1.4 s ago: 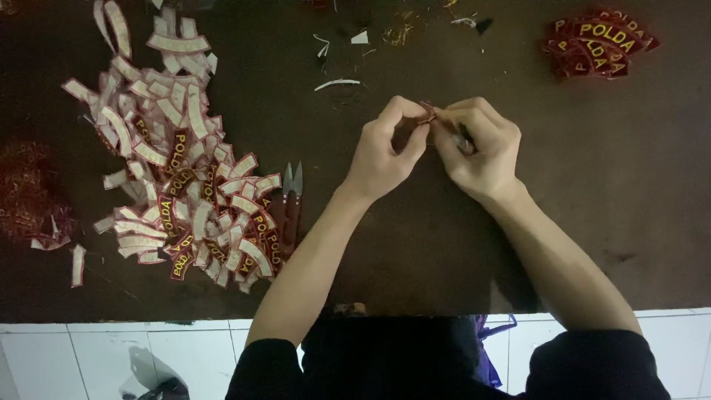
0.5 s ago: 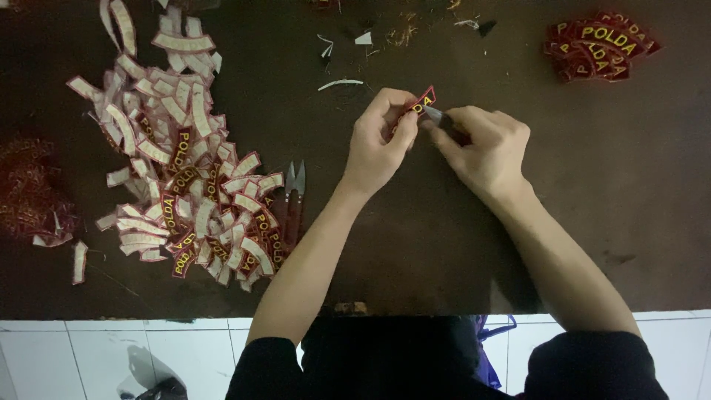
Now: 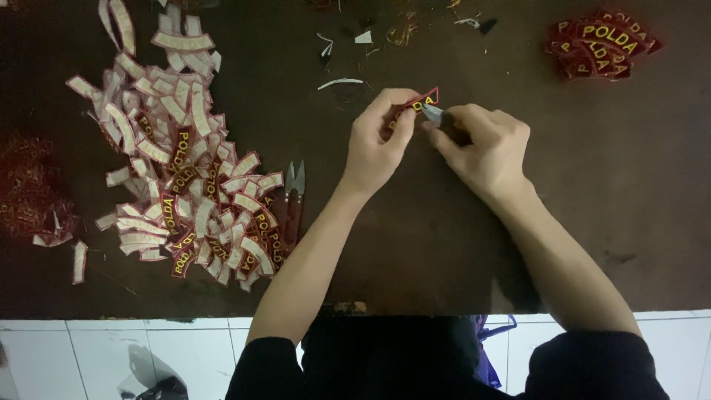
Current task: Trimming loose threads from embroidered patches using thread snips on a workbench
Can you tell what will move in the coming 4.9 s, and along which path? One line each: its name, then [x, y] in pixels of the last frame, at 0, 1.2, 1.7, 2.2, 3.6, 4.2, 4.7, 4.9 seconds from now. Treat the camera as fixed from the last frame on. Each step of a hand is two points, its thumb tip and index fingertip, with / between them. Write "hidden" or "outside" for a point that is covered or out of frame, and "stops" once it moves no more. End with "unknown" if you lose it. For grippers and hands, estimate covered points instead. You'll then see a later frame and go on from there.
maroon POLDA embroidered patch: [413, 108] [400, 116] [398, 119] [407, 123] [402, 113] [408, 112] [429, 116] [431, 111]
thread snips with yellowish handle: [447, 122] [456, 115] [455, 115] [473, 129] [470, 127] [490, 108] [481, 112] [482, 109]
left hand: [410, 113]/[421, 102] [413, 108]/[419, 111] [414, 112]/[423, 115] [426, 117]/[431, 112] [414, 105]/[418, 103] [414, 113]/[423, 108] [392, 103]/[404, 115] [416, 110]/[419, 102]
right hand: [433, 128]/[448, 117] [442, 120]/[462, 107] [441, 126]/[457, 106] [442, 114]/[446, 104] [448, 118]/[452, 104] [476, 106]/[470, 109] [457, 104]/[457, 123] [465, 101]/[463, 121]

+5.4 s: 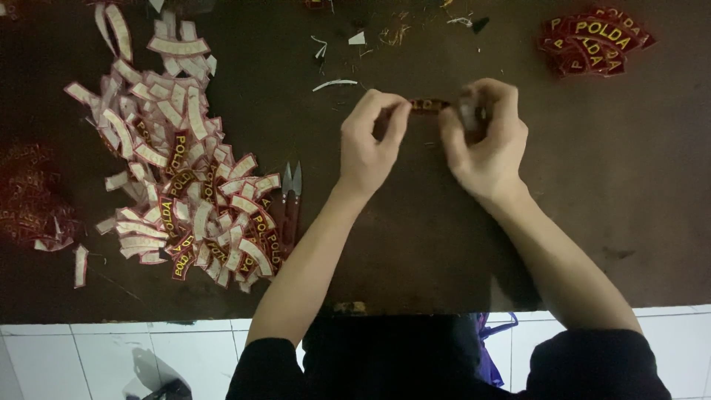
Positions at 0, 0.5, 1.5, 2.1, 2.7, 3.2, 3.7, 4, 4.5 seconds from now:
maroon POLDA embroidered patch: [423, 107] [418, 99] [425, 105] [438, 109] [423, 95] [427, 99] [427, 98] [426, 96] [453, 61]
thread snips with yellowish handle: [471, 117] [438, 121] [453, 133] [452, 126] [438, 118] [441, 119] [440, 121] [444, 118] hidden
left hand: [405, 100]/[411, 104] [396, 99]/[405, 104] [421, 120]/[423, 120] [427, 121]/[434, 120] [405, 107]/[414, 102] [409, 109]/[417, 108] [408, 107]/[416, 106] [407, 106]/[415, 103] [427, 83]/[436, 65]
right hand: [448, 111]/[467, 95] [421, 126]/[440, 111] [432, 117]/[433, 115] [447, 120]/[449, 121] [420, 126]/[437, 106] [427, 120]/[437, 109] [428, 124]/[437, 110] [430, 119]/[439, 108] [408, 118]/[418, 114]

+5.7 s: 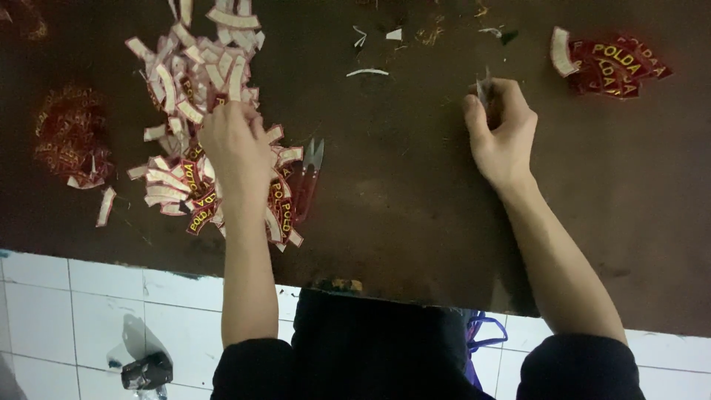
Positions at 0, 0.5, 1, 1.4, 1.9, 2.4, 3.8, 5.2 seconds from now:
maroon POLDA embroidered patch: hidden hidden [432, 109] [449, 106] [412, 65] [348, 50] [446, 95] [444, 76]
thread snips with yellowish handle: [487, 94] [482, 100] [484, 123] [488, 127] [496, 113] [431, 95] [507, 95] [459, 102]
left hand: [260, 123]/[253, 121] [201, 79]/[195, 80] [424, 75]/[417, 71] [438, 99]/[444, 104] [395, 79]/[397, 68] [335, 69]/[335, 58] [424, 89]/[427, 98] [416, 82]/[423, 82]
right hand: [473, 98]/[479, 91] [468, 102]/[474, 101] [450, 120]/[449, 118] [464, 103]/[469, 101] [474, 106]/[458, 108] [414, 120]/[390, 129] [471, 90]/[469, 89] [444, 108]/[464, 90]

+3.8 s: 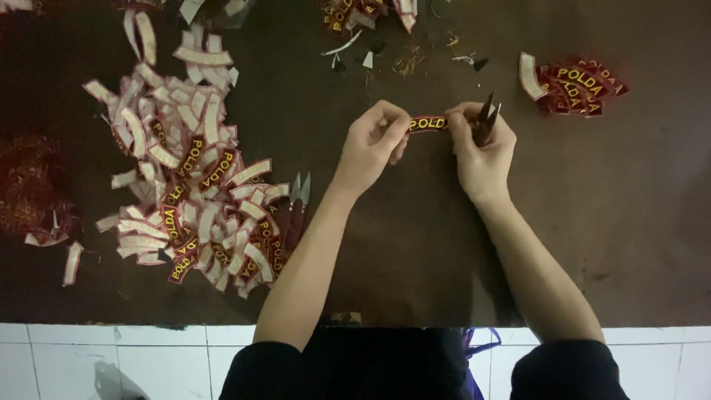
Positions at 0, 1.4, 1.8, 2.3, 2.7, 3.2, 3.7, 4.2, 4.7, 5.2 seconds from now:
maroon POLDA embroidered patch: [429, 123] [426, 105] [421, 103] [427, 111] [423, 107] [428, 105] [429, 108] [433, 117] [432, 125] [431, 131]
thread snips with yellowish handle: [487, 120] [441, 127] [436, 126] [436, 132] [431, 133] [432, 134] [465, 121] [482, 129] [504, 132] [497, 130]
left hand: [408, 119]/[412, 128] [400, 113]/[406, 111] [400, 112]/[407, 112] [406, 117]/[414, 122] [401, 112]/[409, 121] [404, 112]/[410, 123] [402, 112]/[408, 123] [406, 120]/[412, 129] [406, 125]/[411, 132] [405, 134]/[406, 141]
right hand: [451, 116]/[449, 115] [427, 134]/[445, 116] [423, 136]/[443, 123] [428, 136]/[435, 134] [417, 141]/[432, 131] [423, 136]/[431, 134] [464, 121]/[456, 118] [468, 124]/[471, 113] [487, 128]/[484, 112] [485, 120]/[475, 104]

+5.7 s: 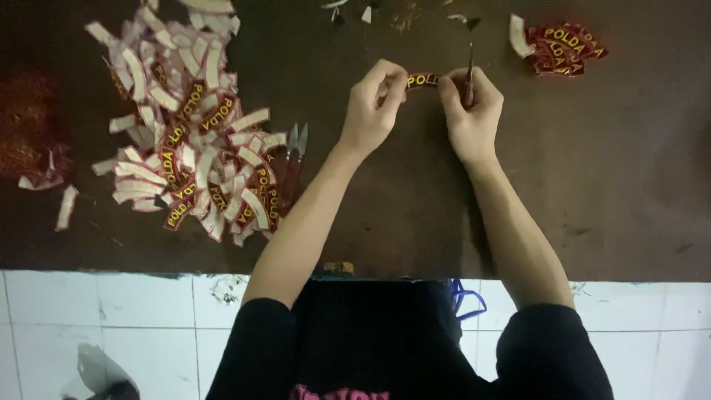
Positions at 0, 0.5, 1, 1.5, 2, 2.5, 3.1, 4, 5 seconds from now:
maroon POLDA embroidered patch: [424, 80] [422, 82] [423, 81] [411, 87] [418, 75] [421, 66] [415, 67] [429, 72] [421, 67]
thread snips with yellowish handle: [470, 78] [461, 115] [445, 94] [426, 101] [440, 90] [430, 95] stops
left hand: [405, 78]/[407, 89] [399, 86]/[405, 88] [407, 85]/[412, 85] [399, 82]/[407, 87] [399, 76]/[407, 78] [394, 74]/[397, 76] [403, 75]/[403, 76] [405, 85]/[409, 83] [400, 77]/[406, 76]
right hand: [444, 77]/[443, 92] [440, 99]/[450, 87] [428, 96]/[439, 97] [416, 106]/[423, 97] [427, 95]/[436, 93] [415, 102]/[431, 86] stops

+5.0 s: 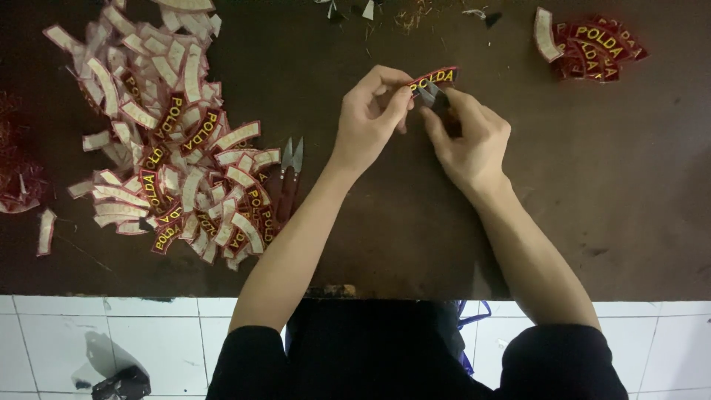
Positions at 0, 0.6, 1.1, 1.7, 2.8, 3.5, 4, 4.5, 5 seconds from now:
maroon POLDA embroidered patch: [432, 80] [435, 82] [433, 82] [425, 82] [423, 84] [417, 67] [418, 65] [432, 78] [448, 91]
thread snips with yellowish handle: [438, 103] [436, 104] [463, 92] [445, 99] [436, 101] [439, 105] [435, 105] [464, 119] [455, 123]
left hand: [408, 91]/[415, 91] [407, 88]/[416, 91] [407, 90]/[416, 91] [407, 84]/[415, 85] [404, 88]/[413, 95] [398, 84]/[403, 81] [409, 88]/[410, 90] [416, 96]/[418, 94] [429, 113]/[433, 111]
right hand: [428, 109]/[444, 96] [423, 113]/[438, 95] [446, 99]/[460, 80] [432, 109]/[450, 96] [425, 113]/[438, 98] [426, 114]/[445, 101] [422, 116]/[441, 104] [435, 112]/[450, 96] [442, 108]/[446, 114]

